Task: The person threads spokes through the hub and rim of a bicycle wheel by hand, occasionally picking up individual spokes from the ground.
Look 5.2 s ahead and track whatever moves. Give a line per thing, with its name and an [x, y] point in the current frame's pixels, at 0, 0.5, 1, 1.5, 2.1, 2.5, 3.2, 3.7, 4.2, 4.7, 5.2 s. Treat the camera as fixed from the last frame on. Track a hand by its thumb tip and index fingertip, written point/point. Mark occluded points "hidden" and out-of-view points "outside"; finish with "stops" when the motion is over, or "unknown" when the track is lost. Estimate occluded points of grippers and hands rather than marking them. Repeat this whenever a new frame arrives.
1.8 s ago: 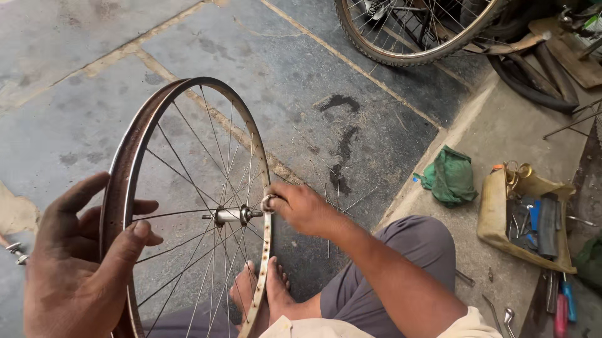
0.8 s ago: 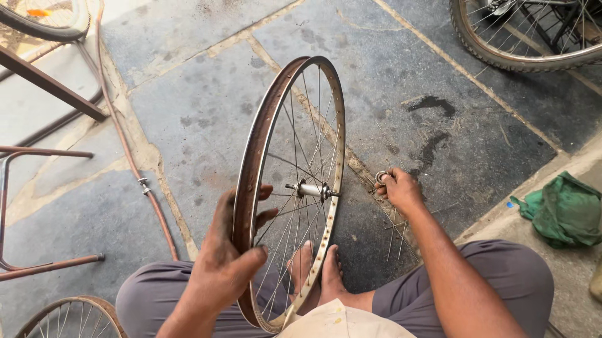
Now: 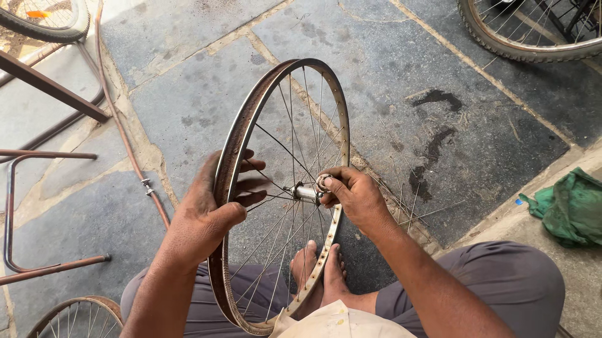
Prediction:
rusty spoked bicycle wheel: [295, 193] [294, 192] [294, 192] [282, 196] [283, 197] [281, 197] [286, 197] [286, 200] [285, 196] [289, 193] [278, 191]
round metal spoke wrench: [324, 183] [323, 181] [313, 183] [278, 187] [250, 188] [249, 191] [258, 184] [261, 195] [292, 172] hidden hidden
thin metal spoke: hidden hidden hidden hidden hidden hidden hidden hidden [250, 206] [256, 201] [344, 197]
left hand: [236, 216]/[242, 153] [255, 207]/[262, 192] [246, 195]/[257, 188] [227, 182]/[236, 163] [228, 183]/[234, 163] [228, 185]/[237, 165] [228, 172]/[245, 163] [232, 181]/[237, 163] [229, 191]/[230, 185] [194, 185]/[185, 190] [170, 183]/[155, 174]
right hand: [328, 180]/[324, 177] [326, 179]/[319, 177] [319, 186]/[313, 178] [272, 206]/[277, 189] [259, 192]/[250, 184] [241, 190]/[252, 185] [250, 202]/[257, 199] [260, 201]/[263, 188] [300, 173]/[300, 169] [276, 216]/[285, 205] [366, 190]/[356, 200]

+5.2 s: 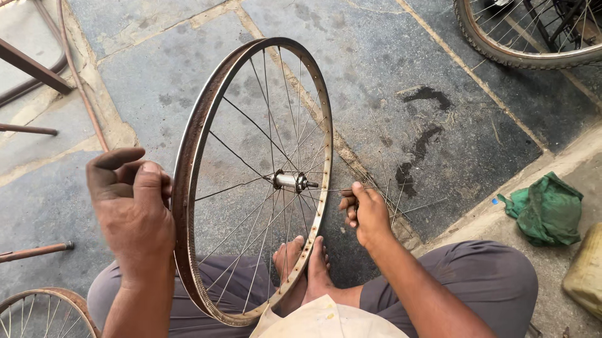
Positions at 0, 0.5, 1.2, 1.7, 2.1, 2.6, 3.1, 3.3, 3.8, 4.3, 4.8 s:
rusty spoked bicycle wheel: [273, 181] [273, 181] [273, 181] [273, 181] [273, 181] [273, 181] [269, 181] [270, 181] [280, 182] [287, 186] [282, 189]
thin metal spoke: [337, 190] [340, 187] [346, 180] [352, 172] hidden hidden hidden hidden hidden hidden hidden
left hand: [149, 166]/[132, 155] [237, 181]/[241, 178] [82, 186]/[89, 186] [323, 233]/[314, 207] [333, 245]/[342, 240] [362, 223]/[367, 212] [196, 215]/[213, 188] [206, 224]/[217, 196] [253, 280]/[234, 243] [276, 152]/[264, 151] [247, 164]/[249, 142]
right hand: [357, 183]/[346, 193] [319, 186]/[312, 199] [327, 206]/[331, 209] [348, 185]/[345, 177] [407, 196]/[398, 186] [404, 204]/[407, 197] [389, 203]/[392, 193] [388, 207]/[392, 196] [387, 211]/[391, 200] [382, 214]/[383, 201] [375, 216]/[379, 203]

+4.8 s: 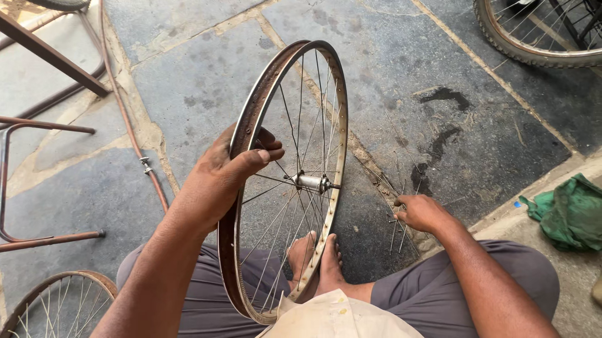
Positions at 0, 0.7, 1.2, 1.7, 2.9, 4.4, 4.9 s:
rusty spoked bicycle wheel: [297, 181] [294, 181] [283, 181] [283, 182] [284, 182] [288, 181] [293, 182]
round metal spoke wrench: hidden [323, 176] [287, 151] [266, 153] [263, 140] [253, 145] [259, 151]
left hand: [265, 153]/[267, 135] [256, 144]/[243, 118] [231, 132]/[241, 119] [233, 134]/[242, 121] [235, 133]/[244, 119] [232, 130]/[227, 110] [236, 148]/[232, 162]
right hand: [390, 216]/[394, 203] [324, 185]/[326, 171] [278, 168]/[289, 155] [259, 172]/[269, 152] [241, 136]/[266, 137] [248, 156]/[235, 130] [254, 133]/[250, 133]

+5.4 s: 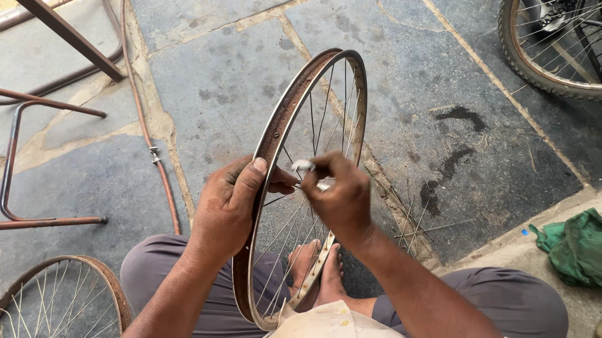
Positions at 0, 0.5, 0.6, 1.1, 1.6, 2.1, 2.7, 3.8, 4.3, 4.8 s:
rusty spoked bicycle wheel: [303, 189] [299, 191] [297, 189] [295, 191] [302, 194] [313, 197] [308, 195] [302, 193] stops
round metal spoke wrench: [303, 167] [273, 186] [270, 184] [274, 176] [284, 186] [287, 177] [291, 167] [299, 172] [303, 171] [297, 182]
left hand: [261, 163]/[279, 172] [257, 164]/[261, 146] [253, 164]/[257, 146] [250, 179]/[253, 160] [276, 257]/[266, 206] [290, 212]/[290, 163] [271, 207]/[261, 135] [280, 212]/[266, 139] stops
right hand: [310, 168]/[313, 165] [269, 169]/[255, 163] [267, 193]/[254, 169] [259, 180]/[276, 171] [284, 204]/[285, 182] [302, 147]/[311, 136] [288, 180]/[296, 165] [269, 162]/[290, 155] [282, 169]/[306, 148] [288, 175]/[290, 157]

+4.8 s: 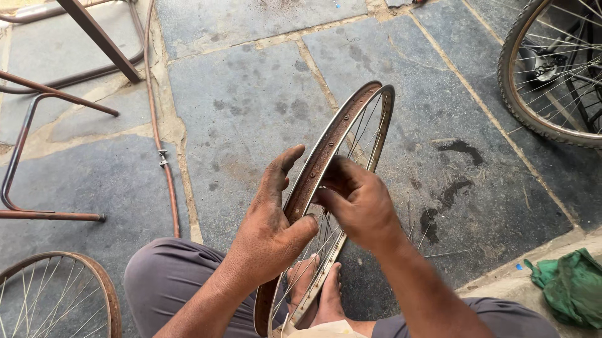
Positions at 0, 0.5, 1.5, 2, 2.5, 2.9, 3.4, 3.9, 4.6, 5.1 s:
round metal spoke wrench: [318, 196] [318, 203] [320, 196] [317, 183] [338, 175] [292, 231] [308, 219] [327, 206] stops
left hand: [305, 225]/[296, 150] [309, 221]/[303, 172] [299, 234]/[282, 147] [301, 223]/[281, 150] [271, 230]/[292, 233] [266, 245]/[260, 211] [285, 216]/[291, 196] [305, 192]/[306, 175] [305, 190]/[308, 168] [309, 193]/[310, 170]
right hand: [312, 189]/[313, 172] [319, 195]/[324, 184] [288, 202]/[285, 176] [295, 173]/[314, 163] [341, 172]/[346, 169] [292, 233]/[290, 221] [294, 235]/[290, 204] [307, 190]/[323, 193] [310, 205]/[314, 189] [298, 197]/[305, 182]

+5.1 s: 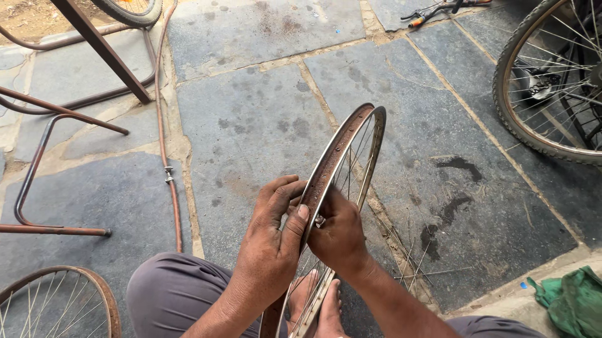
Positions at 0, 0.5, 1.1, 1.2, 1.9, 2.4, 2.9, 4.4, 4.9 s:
rusty spoked bicycle wheel: [323, 226] [321, 229] [318, 230] [317, 231] [314, 226] [321, 226] [318, 227] [308, 226] [310, 225]
round metal spoke wrench: [319, 221] [317, 217] [315, 213] [319, 214] [296, 200] [333, 187] [300, 213] [294, 204] [292, 206]
left hand: [303, 210]/[305, 188] [303, 209]/[305, 185] [296, 204]/[295, 181] [295, 205]/[295, 181] [287, 286]/[288, 244] [304, 197]/[291, 182] [285, 205]/[288, 174] [275, 200]/[279, 181] [277, 198]/[279, 178]
right hand: [294, 213]/[302, 198] [314, 219]/[305, 207] [293, 199]/[311, 197] [293, 208]/[298, 191] [295, 193]/[295, 191] [338, 191]/[338, 188] [299, 195]/[286, 194] [296, 210]/[294, 200] [293, 211]/[293, 201]

